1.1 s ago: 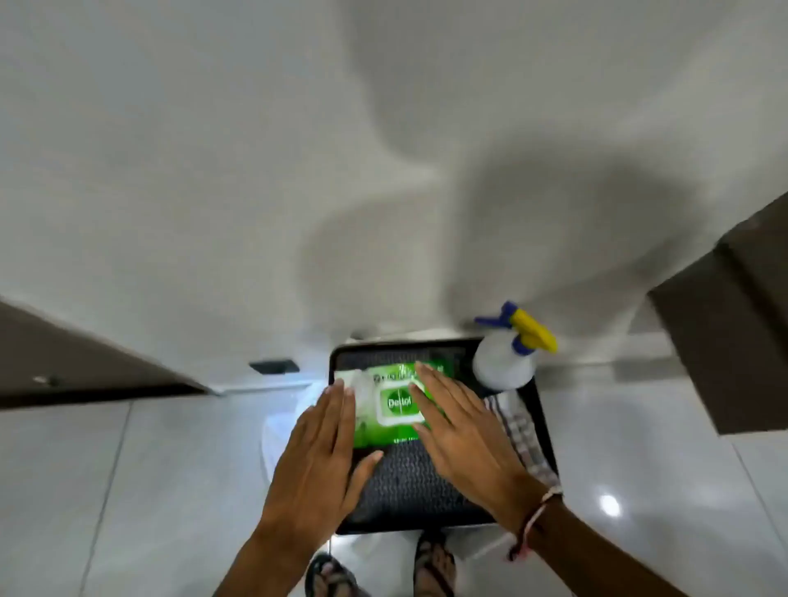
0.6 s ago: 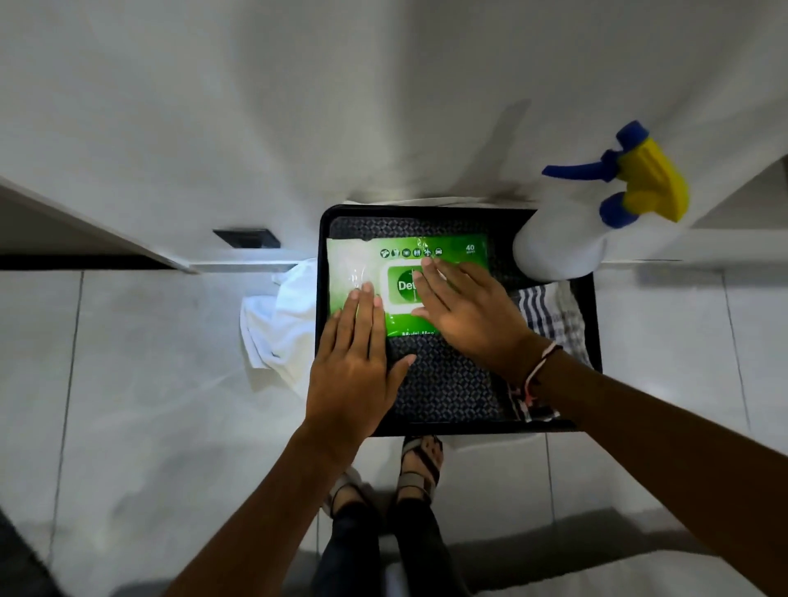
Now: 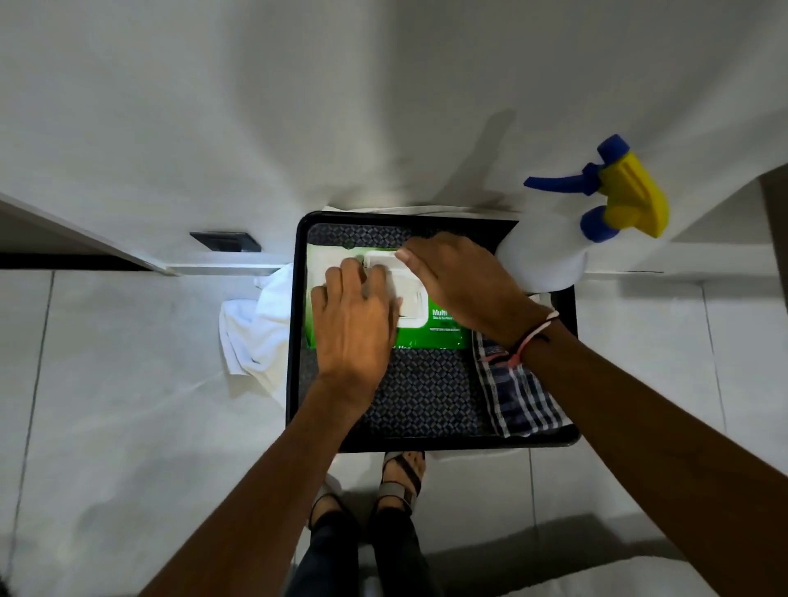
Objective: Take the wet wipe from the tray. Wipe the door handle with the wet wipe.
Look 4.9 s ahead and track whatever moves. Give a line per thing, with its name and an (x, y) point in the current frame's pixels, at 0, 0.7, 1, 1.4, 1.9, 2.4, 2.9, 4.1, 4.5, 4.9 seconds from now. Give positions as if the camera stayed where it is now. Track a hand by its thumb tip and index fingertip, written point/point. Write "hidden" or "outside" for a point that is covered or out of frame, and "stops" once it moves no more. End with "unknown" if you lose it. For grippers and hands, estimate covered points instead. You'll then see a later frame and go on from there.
green wet wipe pack with flip lid: (389, 298) (385, 282) stops

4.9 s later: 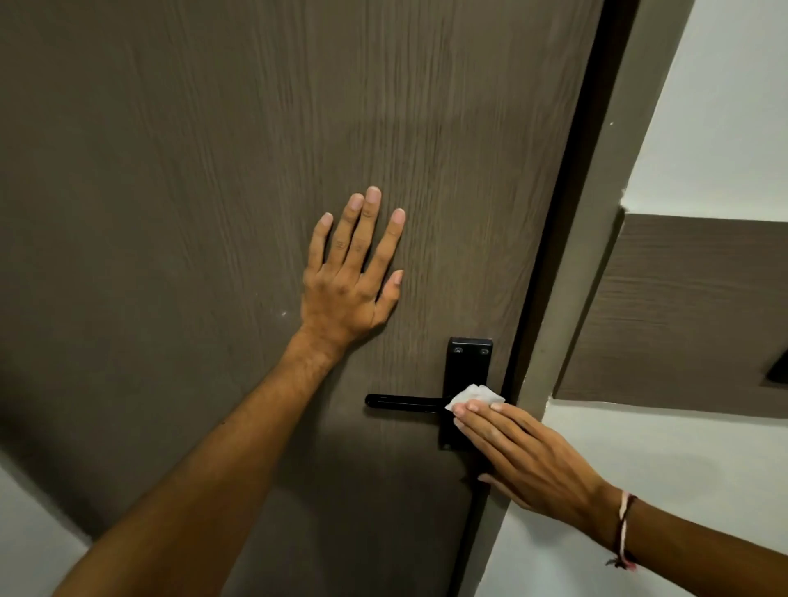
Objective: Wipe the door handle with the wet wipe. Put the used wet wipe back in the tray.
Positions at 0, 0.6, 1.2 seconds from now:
white wet wipe: (475, 399) (366, 383) (721, 563)
left hand: (395, 263)/(389, 208) (393, 264)/(389, 211) (715, 560)/(684, 545)
right hand: (481, 465)/(463, 409) (381, 424)/(359, 412) (745, 555)/(721, 518)

